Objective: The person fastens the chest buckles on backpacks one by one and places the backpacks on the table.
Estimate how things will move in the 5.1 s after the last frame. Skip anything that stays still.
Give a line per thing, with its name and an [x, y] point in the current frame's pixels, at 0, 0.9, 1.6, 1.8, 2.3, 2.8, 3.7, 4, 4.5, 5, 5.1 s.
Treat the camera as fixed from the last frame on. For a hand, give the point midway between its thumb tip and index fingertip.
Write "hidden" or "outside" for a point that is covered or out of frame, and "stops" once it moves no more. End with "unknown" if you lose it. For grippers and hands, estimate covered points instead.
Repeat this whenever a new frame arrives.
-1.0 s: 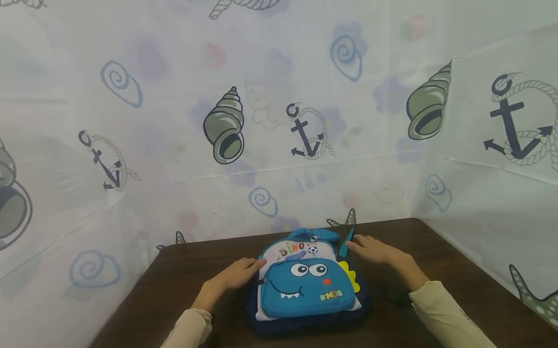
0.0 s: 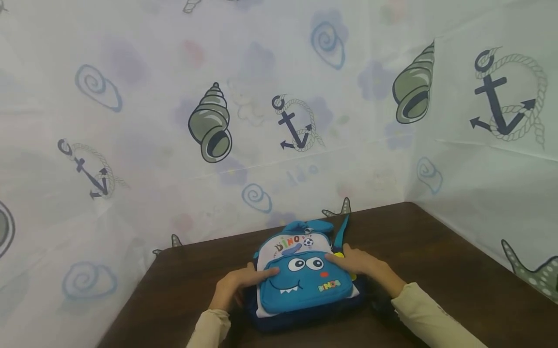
blue dinosaur backpack: [304, 276] [303, 276] [302, 271] [302, 271] [302, 269] stops
left hand: [255, 266] [254, 266] [250, 254] [249, 254] [248, 251] [249, 247] [249, 237] stops

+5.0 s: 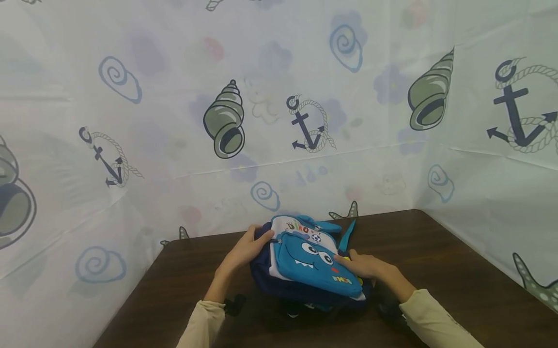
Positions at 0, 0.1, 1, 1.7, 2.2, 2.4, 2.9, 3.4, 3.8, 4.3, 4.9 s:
left hand: [260, 230] [260, 230] [258, 223] [258, 221] [255, 220] [255, 219] [257, 218] [262, 214] [266, 217] [268, 214] [275, 211]
right hand: [336, 257] [336, 257] [335, 256] [334, 256] [334, 259] [336, 261] [337, 268] [336, 271] [334, 272] [339, 273] [338, 279]

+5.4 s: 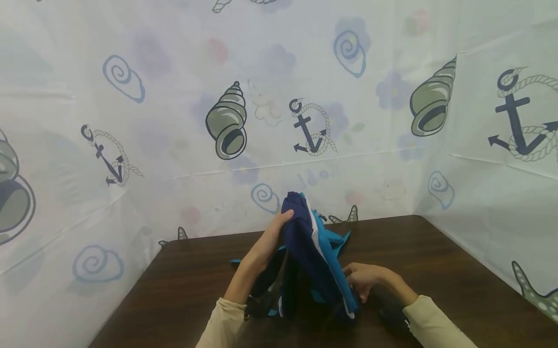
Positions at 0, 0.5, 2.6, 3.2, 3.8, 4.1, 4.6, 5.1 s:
blue dinosaur backpack: [316, 259] [317, 259] [317, 257] [317, 259] [324, 259] [327, 260] [332, 262] [331, 267]
left hand: [284, 206] [287, 202] [299, 207] [295, 204] [296, 260] [299, 259] stops
right hand: [333, 284] [333, 288] [324, 257] [300, 205] [314, 204] [321, 203] [333, 202] [341, 219]

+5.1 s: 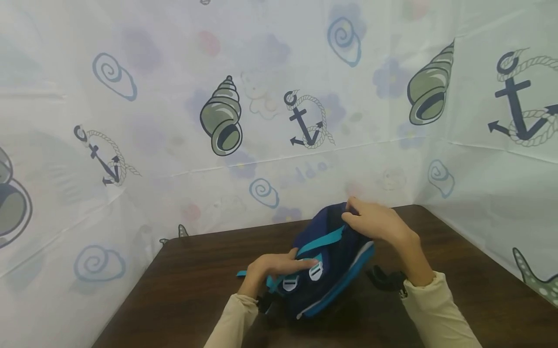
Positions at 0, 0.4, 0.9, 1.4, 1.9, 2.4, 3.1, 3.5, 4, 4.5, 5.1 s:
blue dinosaur backpack: [328, 261] [324, 265] [317, 269] stops
left hand: [299, 254] [294, 257] [286, 262] [277, 260] [259, 274] [259, 266] [259, 258] [277, 230] [289, 235] [290, 235] [287, 238]
right hand: [337, 213] [339, 226] [345, 257] [313, 244] [290, 269] [295, 251] [300, 268] [299, 247] [305, 238] [302, 240] [303, 236]

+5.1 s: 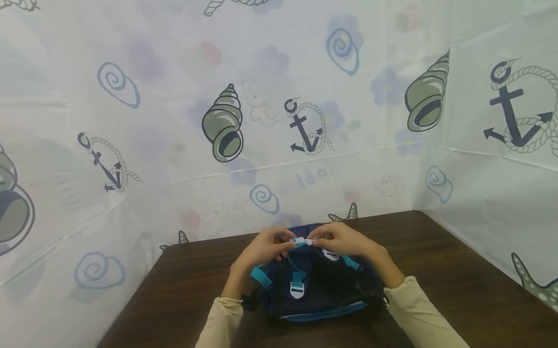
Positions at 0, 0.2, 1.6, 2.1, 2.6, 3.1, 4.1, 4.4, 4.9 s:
left hand: [288, 243] [290, 245] [292, 247] [294, 249] [294, 250] [294, 251] [294, 250] [295, 252] [295, 258]
right hand: [304, 240] [303, 241] [303, 243] [303, 245] [301, 247] [301, 247] [298, 248] [298, 250] [298, 255]

